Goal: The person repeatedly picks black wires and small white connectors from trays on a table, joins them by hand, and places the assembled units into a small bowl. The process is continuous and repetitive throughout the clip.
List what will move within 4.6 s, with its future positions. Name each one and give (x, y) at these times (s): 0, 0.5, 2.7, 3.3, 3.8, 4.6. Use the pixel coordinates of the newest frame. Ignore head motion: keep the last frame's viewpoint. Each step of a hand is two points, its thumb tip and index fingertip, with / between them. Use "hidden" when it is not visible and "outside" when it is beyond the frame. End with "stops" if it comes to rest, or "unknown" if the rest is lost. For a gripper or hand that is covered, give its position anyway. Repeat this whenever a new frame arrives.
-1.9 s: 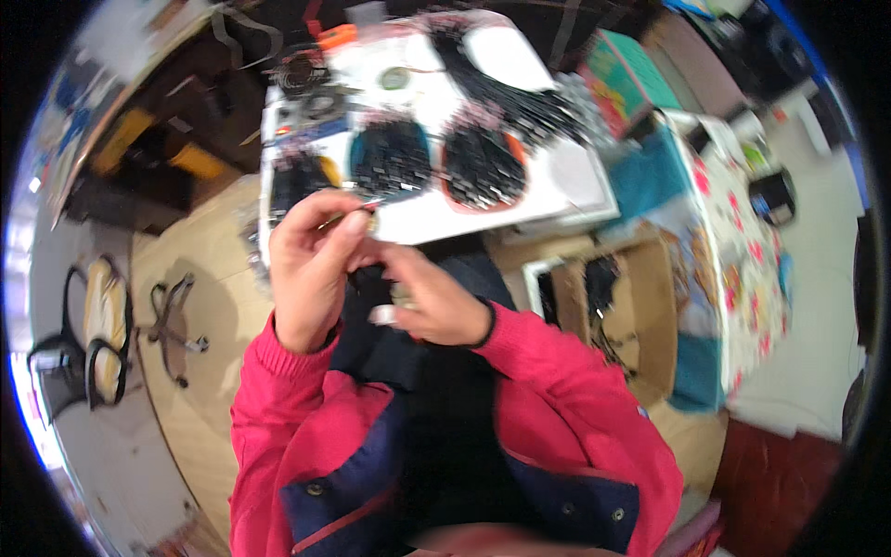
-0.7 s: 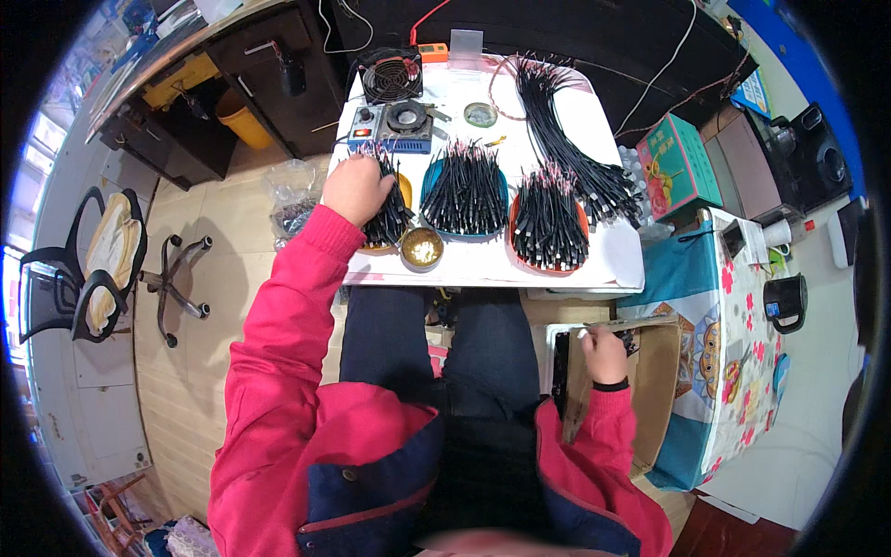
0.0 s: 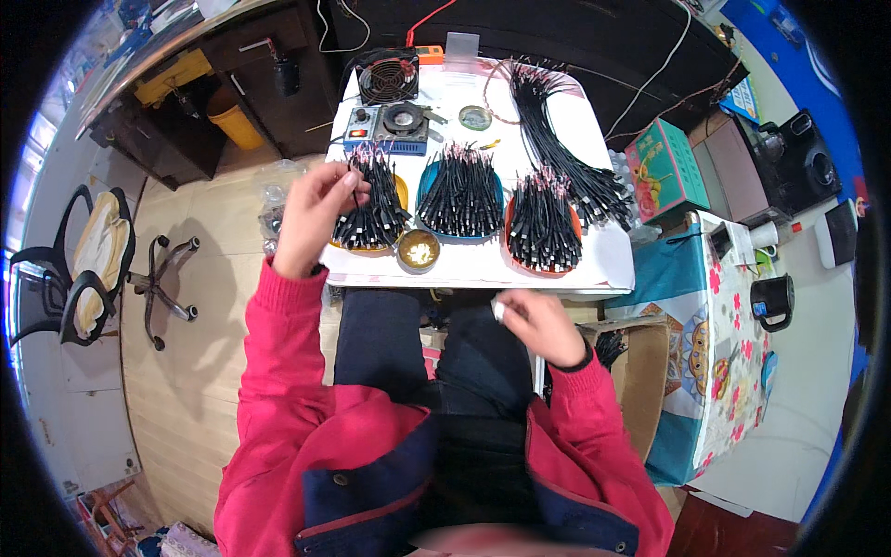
black cable bunch: (351, 188) (391, 271) (463, 369) (466, 362) (466, 346) (465, 327)
left hand: (351, 178)/(359, 184) (390, 255)/(407, 263) (465, 349)/(473, 349) (464, 355)/(473, 356) (460, 339)/(472, 334) (458, 329)/(467, 323)
right hand: (506, 308)/(506, 303) (471, 180)/(485, 177) (486, 350)/(486, 337) (486, 350)/(481, 336) (484, 331)/(479, 320) (477, 318)/(466, 303)

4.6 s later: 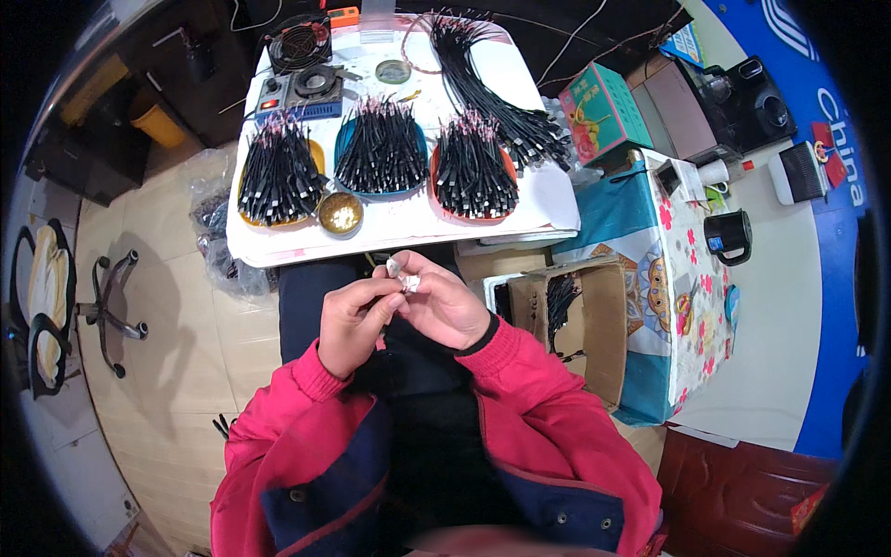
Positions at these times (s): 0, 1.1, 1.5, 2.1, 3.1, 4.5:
black cable bunch: (400, 290) (400, 262) (396, 264) (410, 277) (404, 273) (394, 277)
left hand: (393, 292)/(402, 285) (385, 247)/(392, 245) (390, 258)/(397, 256) (404, 275)/(414, 273) (401, 276)/(412, 284) (387, 289)/(403, 291)
right hand: (410, 278)/(397, 263) (418, 266)/(424, 261) (411, 285)/(416, 275) (425, 267)/(421, 258) (505, 125)/(511, 125) (449, 227)/(445, 217)

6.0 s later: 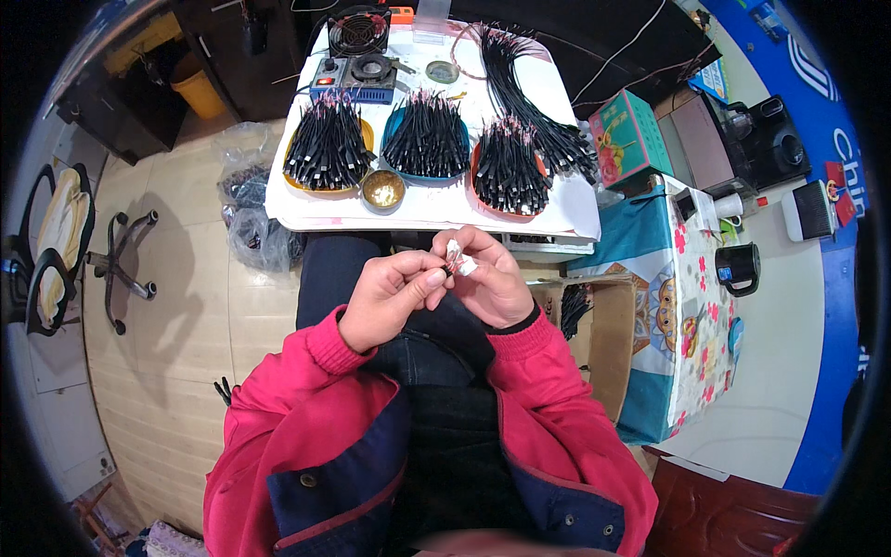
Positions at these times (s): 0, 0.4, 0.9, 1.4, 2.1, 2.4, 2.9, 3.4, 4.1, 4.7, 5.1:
black cable bunch: (445, 273) (449, 278) (449, 279) (438, 272) (434, 277) (428, 273) (441, 296) (445, 293) (442, 300) (437, 311) (434, 308)
left hand: (439, 272)/(451, 280) (442, 279)/(453, 285) (441, 284)/(453, 287) (432, 276)/(442, 279) (433, 276)/(440, 290) (426, 278)/(433, 291) (433, 296)/(437, 310) (430, 302)/(439, 286) (433, 306)/(439, 306) (429, 313)/(437, 316) (424, 304)/(434, 304)
right hand: (465, 264)/(455, 251) (464, 269)/(459, 256) (460, 262)/(445, 247) (450, 262)/(435, 241) (440, 265)/(447, 275) (499, 230)/(490, 242) (457, 299)/(456, 283) (462, 294)/(455, 287) (468, 305)/(464, 289) (455, 312)/(454, 294) (475, 296)/(476, 285)

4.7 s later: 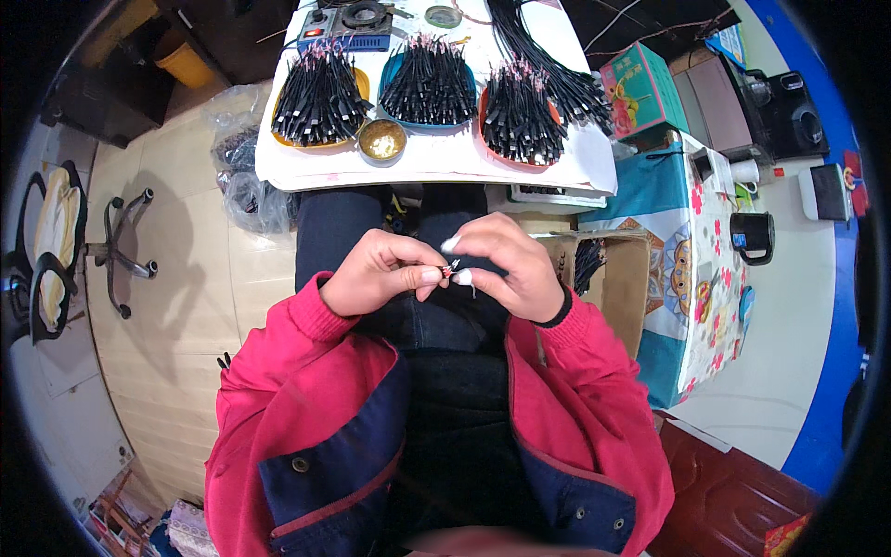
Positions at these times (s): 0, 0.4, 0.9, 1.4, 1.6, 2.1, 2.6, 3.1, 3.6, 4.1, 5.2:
black cable bunch: (445, 272) (442, 269) (444, 269) (443, 270) (444, 270) (444, 271) (445, 279) (371, 145) (385, 140) (378, 137) (281, 171)
left hand: (437, 274)/(445, 277) (431, 265)/(441, 264) (430, 264)/(443, 265) (435, 272)/(438, 267) (433, 272)/(441, 268) (433, 269)/(444, 267) (435, 277)/(443, 270) (361, 176)/(373, 160) (376, 158)/(384, 145) (372, 155)/(382, 140) (338, 20)/(338, 20)
right hand: (465, 273)/(464, 253) (486, 255)/(488, 242) (460, 272)/(462, 257) (460, 270)/(450, 270) (466, 281)/(469, 266) (468, 281)/(463, 268) (460, 284)/(460, 270) (433, 182)/(439, 163) (397, 175)/(414, 141) (397, 174)/(411, 142) (408, 180)/(413, 148)

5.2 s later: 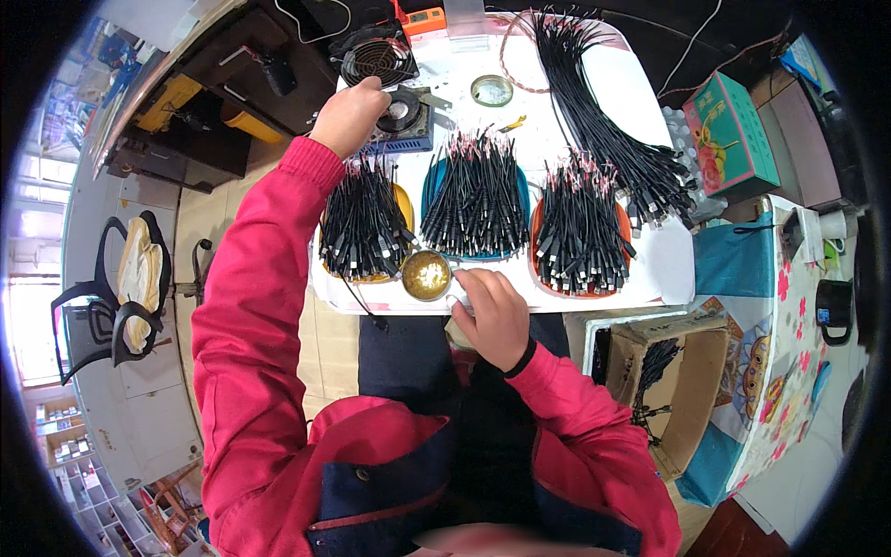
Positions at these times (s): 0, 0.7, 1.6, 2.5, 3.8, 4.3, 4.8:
black cable bunch: (341, 283) (337, 282) (758, 430) hidden hidden hidden hidden
black cable bunch: hidden hidden hidden hidden (404, 327) (446, 384) (461, 382)
left hand: (374, 111)/(375, 110) (376, 112)/(376, 107) (490, 366)/(507, 332) (384, 172)/(373, 176) (395, 309)/(408, 306) (433, 369)/(446, 357) (453, 388)/(464, 380)
right hand: (461, 303)/(463, 272) (472, 297)/(468, 275) (723, 454)/(719, 438) (604, 320)/(609, 318) (474, 318)/(481, 311) (460, 392)/(463, 386) (481, 384)/(485, 364)

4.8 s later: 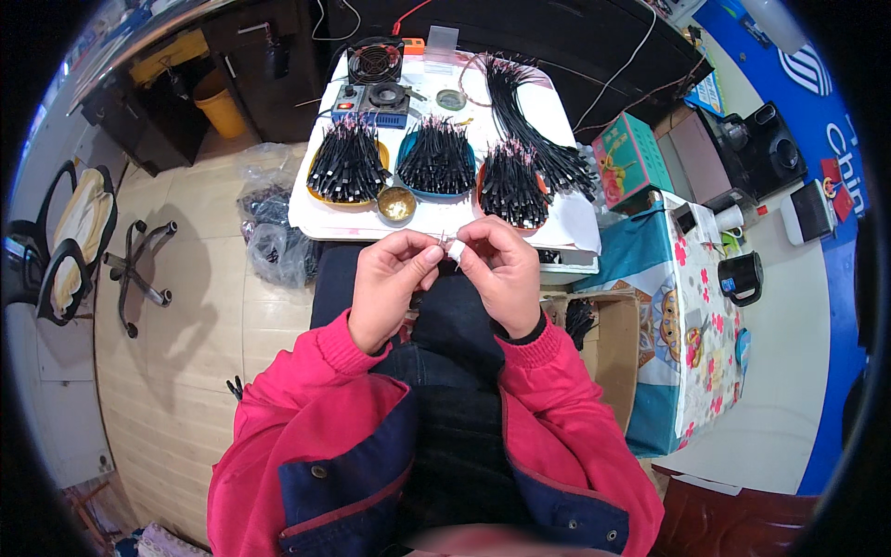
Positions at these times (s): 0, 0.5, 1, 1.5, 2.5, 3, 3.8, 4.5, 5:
black cable bunch: (440, 251) (444, 259) (447, 267) (449, 271) (450, 269) (451, 275) (456, 276) (429, 272) (428, 267)
left hand: (436, 251)/(443, 248) (435, 253)/(445, 258) (438, 262)/(451, 268) (440, 267)/(452, 275) (442, 270)/(453, 277) (442, 275)/(458, 285) (446, 282)/(458, 278) (431, 250)/(443, 258) (430, 248)/(444, 254)
right hand: (456, 253)/(459, 236) (463, 253)/(460, 245) (465, 259)/(459, 250) (463, 265)/(458, 256) (459, 266)/(454, 255) (461, 270)/(457, 260) (461, 267)/(454, 262) (527, 171)/(535, 177) (529, 167)/(534, 172)

